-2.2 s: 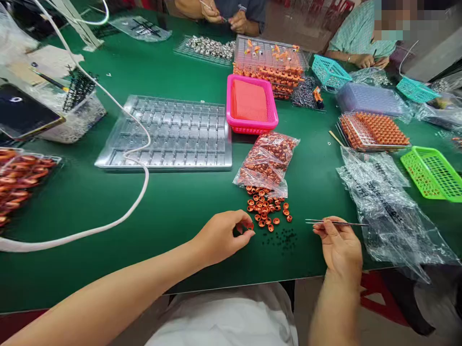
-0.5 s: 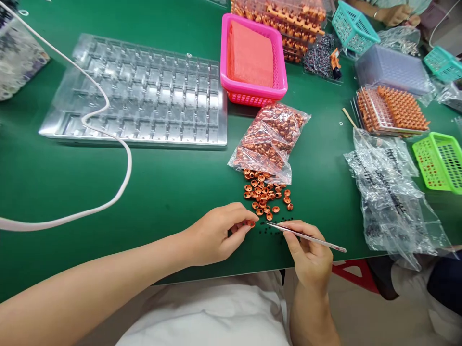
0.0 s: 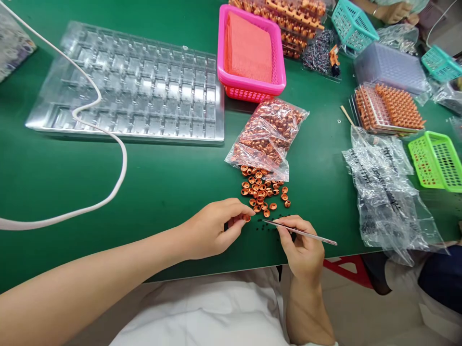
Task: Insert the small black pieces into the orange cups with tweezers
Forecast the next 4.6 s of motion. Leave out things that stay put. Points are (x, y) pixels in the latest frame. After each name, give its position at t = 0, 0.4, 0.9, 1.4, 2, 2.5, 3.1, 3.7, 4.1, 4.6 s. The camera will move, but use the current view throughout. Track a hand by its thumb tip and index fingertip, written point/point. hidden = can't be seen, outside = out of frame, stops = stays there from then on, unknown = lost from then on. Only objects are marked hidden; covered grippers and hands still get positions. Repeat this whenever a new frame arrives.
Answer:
metal tweezers: (300, 232) (298, 235) (303, 241) (291, 239) (287, 243) (299, 246) stops
right hand: (280, 228)/(281, 225) (278, 230)/(279, 227) (278, 232)/(282, 232) (269, 232)/(270, 230) (266, 234)/(265, 231) (273, 234)/(279, 233) (275, 231)/(281, 230) stops

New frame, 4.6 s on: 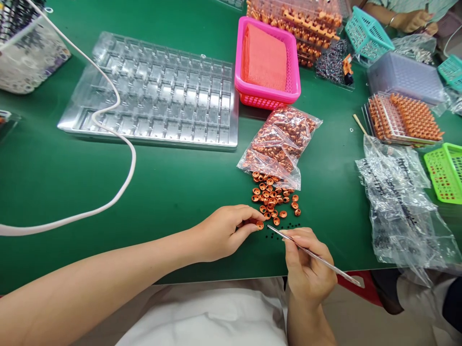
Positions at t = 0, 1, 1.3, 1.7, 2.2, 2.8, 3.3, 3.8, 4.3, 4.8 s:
metal tweezers: (314, 256) (311, 257) (305, 258) (302, 259) (295, 269) (295, 271) (297, 271) (293, 270) (289, 269) (340, 261)
orange cup: (260, 225) (260, 226) (260, 226) (260, 226) (260, 226) (260, 226) (260, 226) (262, 231) (263, 238) (262, 230)
left hand: (257, 225)/(265, 226) (256, 227)/(265, 228) (256, 227)/(264, 227) (256, 227)/(264, 227) (256, 227)/(263, 229) (255, 227)/(263, 229) (257, 227)/(264, 228) (260, 231)/(268, 232) (261, 237)/(269, 240) (258, 230)/(266, 230)
right hand: (287, 241)/(292, 242) (285, 243)/(290, 244) (279, 243)/(281, 244) (276, 244)/(278, 244) (275, 246)/(271, 248) stops

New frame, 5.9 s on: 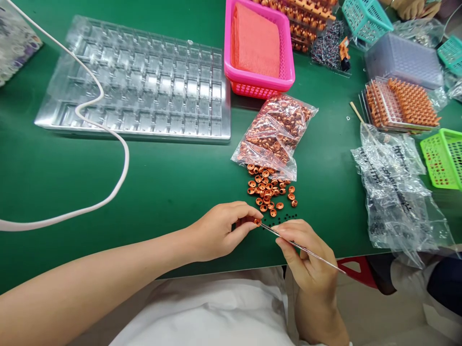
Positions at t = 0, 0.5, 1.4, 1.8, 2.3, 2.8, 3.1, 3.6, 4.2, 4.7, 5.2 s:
metal tweezers: (302, 248) (303, 250) (299, 254) (297, 261) (298, 261) (326, 269) (286, 260) (278, 261) (275, 263) (281, 268) (277, 263)
orange cup: (258, 222) (257, 222) (257, 221) (257, 221) (257, 221) (259, 224) (261, 232) (260, 237) stops
left hand: (253, 222)/(262, 224) (254, 223)/(262, 224) (253, 222)/(261, 224) (253, 222)/(261, 225) (253, 222)/(261, 225) (256, 224)/(264, 225) (258, 231)/(267, 233) (257, 237)/(267, 240) (258, 239)/(268, 242) stops
right hand: (280, 242)/(279, 235) (280, 242)/(280, 235) (278, 243)/(276, 237) (277, 247)/(273, 240) (277, 247)/(274, 241) (302, 251)/(292, 240) (272, 246)/(267, 240) (270, 251)/(259, 244) (269, 253)/(257, 245) (275, 255)/(263, 246) (271, 253)/(259, 245)

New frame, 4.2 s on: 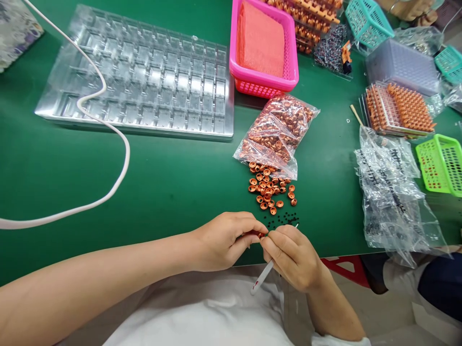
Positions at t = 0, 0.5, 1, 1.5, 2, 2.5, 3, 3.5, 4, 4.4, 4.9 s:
metal tweezers: (274, 259) (280, 264) (276, 259) (275, 263) (294, 263) (318, 258) (282, 261) (279, 272) (278, 275) (277, 272) (277, 270)
left hand: (258, 236)/(268, 239) (260, 235)/(264, 238) (258, 235)/(264, 240) (256, 237)/(263, 243) (270, 241)/(265, 236) (272, 244)/(266, 235) (262, 239)/(266, 242) (259, 242)/(266, 246) stops
right hand: (268, 250)/(257, 241) (275, 252)/(263, 242) (270, 250)/(259, 242) (270, 252)/(257, 243) (276, 241)/(275, 238) (295, 238)/(296, 238) (272, 249)/(264, 246) (276, 261)/(262, 250) (278, 265)/(258, 254) (275, 261)/(260, 251) (273, 258)/(258, 251)

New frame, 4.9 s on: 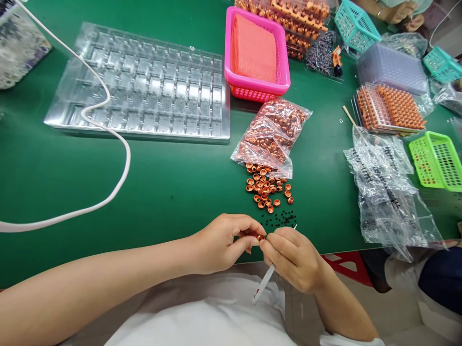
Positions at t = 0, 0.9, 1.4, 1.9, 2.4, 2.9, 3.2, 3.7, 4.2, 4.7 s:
metal tweezers: (274, 265) (327, 247) (326, 249) (319, 249) (314, 248) (328, 242) (341, 240) (339, 241) (343, 246) (330, 241)
orange cup: (261, 238) (263, 237) (263, 237) (263, 228) (260, 222) (233, 197) (181, 182) (173, 183) stops
left hand: (257, 240)/(263, 245) (272, 243)/(265, 235) (273, 245)/(264, 234) (270, 229)/(259, 229) (267, 221)/(254, 224) (231, 202)/(231, 204) (177, 185)/(181, 188) (250, 207)/(254, 207) (268, 206)/(268, 207) (272, 209)/(268, 208)
right hand: (271, 253)/(256, 248) (303, 232)/(302, 233) (303, 234)/(302, 236) (296, 235)/(297, 237) (293, 235)/(294, 236) (321, 237)/(302, 229) (345, 241)/(318, 222) (334, 237)/(322, 231) (328, 238)/(324, 235) (315, 235)/(314, 231)

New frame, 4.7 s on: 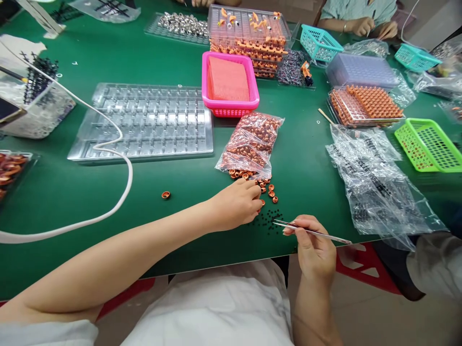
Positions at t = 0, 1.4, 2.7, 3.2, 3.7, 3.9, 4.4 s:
metal tweezers: (312, 232) (278, 226) hidden (289, 223) (285, 233) (282, 236) (277, 238)
orange cup: (261, 205) (240, 212) (247, 215) (243, 214) (244, 217) stops
left hand: (257, 209)/(254, 209) (237, 213)/(243, 212) (245, 219)/(250, 216) (241, 218)/(247, 215) (241, 220)/(247, 217) stops
right hand: (298, 228)/(296, 224) (263, 227)/(255, 221) unknown

